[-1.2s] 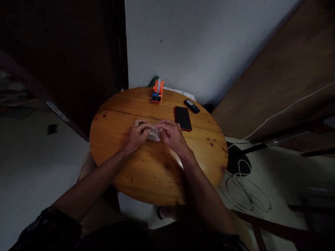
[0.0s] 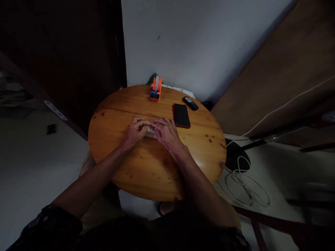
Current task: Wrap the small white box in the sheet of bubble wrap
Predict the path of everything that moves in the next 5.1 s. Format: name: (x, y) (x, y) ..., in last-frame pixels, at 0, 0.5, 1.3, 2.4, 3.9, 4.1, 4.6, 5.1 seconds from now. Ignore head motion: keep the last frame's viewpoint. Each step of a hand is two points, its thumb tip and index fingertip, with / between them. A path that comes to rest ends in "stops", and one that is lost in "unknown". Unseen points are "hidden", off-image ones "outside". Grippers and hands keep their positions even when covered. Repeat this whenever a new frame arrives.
small white box: hidden (151, 128) (151, 128) (150, 128) (154, 128) (155, 128) (149, 129) (149, 134)
sheet of bubble wrap: (151, 132) (150, 130) (150, 130) (150, 131) (152, 133) (153, 134) (150, 134) (155, 125)
left hand: (145, 127)/(150, 125) (138, 123)/(142, 120) (137, 122)/(138, 120) (144, 126)/(146, 127) (149, 127)/(145, 124) (150, 131)/(146, 127) (147, 124)/(149, 123) (147, 127)/(144, 118)
right hand: (155, 129)/(148, 126) (166, 120)/(163, 119) (158, 125)/(157, 124) (154, 126)/(153, 127) (160, 120)/(160, 118) (164, 119)/(164, 117) (153, 126)/(155, 121) (164, 120)/(164, 122)

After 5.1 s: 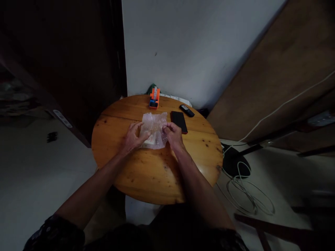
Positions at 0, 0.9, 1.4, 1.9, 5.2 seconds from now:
small white box: (149, 139) (149, 140) (149, 140) (148, 140) (185, 145)
sheet of bubble wrap: (154, 131) (150, 134) (149, 143) (148, 145) hidden
left hand: (147, 133)/(144, 124) (140, 129)/(140, 121) (136, 130)/(136, 128) (142, 147)/(144, 129) (92, 148)/(92, 149)
right hand: (163, 126)/(162, 128) (160, 127)/(158, 123) (148, 167)/(144, 165) (148, 147)/(144, 135) unknown

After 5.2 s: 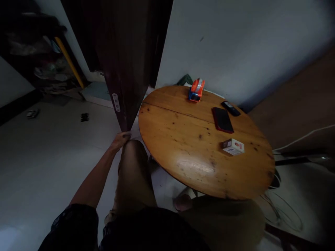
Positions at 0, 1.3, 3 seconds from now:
small white box: (233, 147) (230, 148) (203, 139)
sheet of bubble wrap: hidden (183, 135) (193, 140)
left hand: (131, 136)/(129, 136) (197, 160)/(196, 143) (193, 160)/(190, 135)

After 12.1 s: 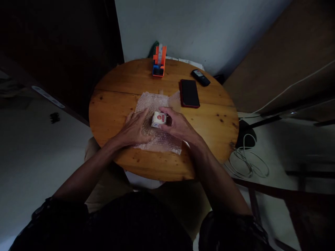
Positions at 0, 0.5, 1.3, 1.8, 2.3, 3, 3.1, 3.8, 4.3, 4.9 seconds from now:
sheet of bubble wrap: (157, 123) (157, 123) (163, 114) (162, 113) (161, 116) (157, 116) (155, 116) (154, 114) (163, 113) (167, 116)
left hand: (152, 139)/(150, 108) (149, 137)/(150, 111) (150, 118)/(149, 120) (155, 115)/(154, 115) (154, 120)/(154, 117) (150, 119)/(148, 114) (142, 120)/(141, 115) (141, 122)/(138, 123) (158, 124)/(160, 122) (160, 125)/(157, 126)
right hand: (160, 126)/(155, 110) (161, 128)/(157, 109) (176, 108)/(165, 105) (167, 116)/(166, 112) unknown

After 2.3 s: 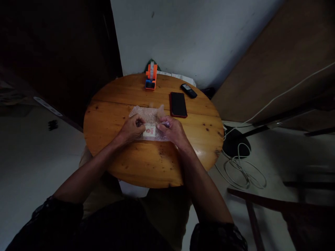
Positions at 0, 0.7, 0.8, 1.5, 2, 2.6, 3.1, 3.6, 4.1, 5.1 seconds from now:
left hand: (144, 127)/(144, 125) (140, 127)/(140, 122) (133, 127)/(133, 122) (133, 129)/(130, 129) (147, 131)/(149, 129) (150, 132)/(148, 133) (153, 133)/(151, 133) (151, 133)/(155, 121) (150, 132)/(151, 119) (153, 132)/(154, 131)

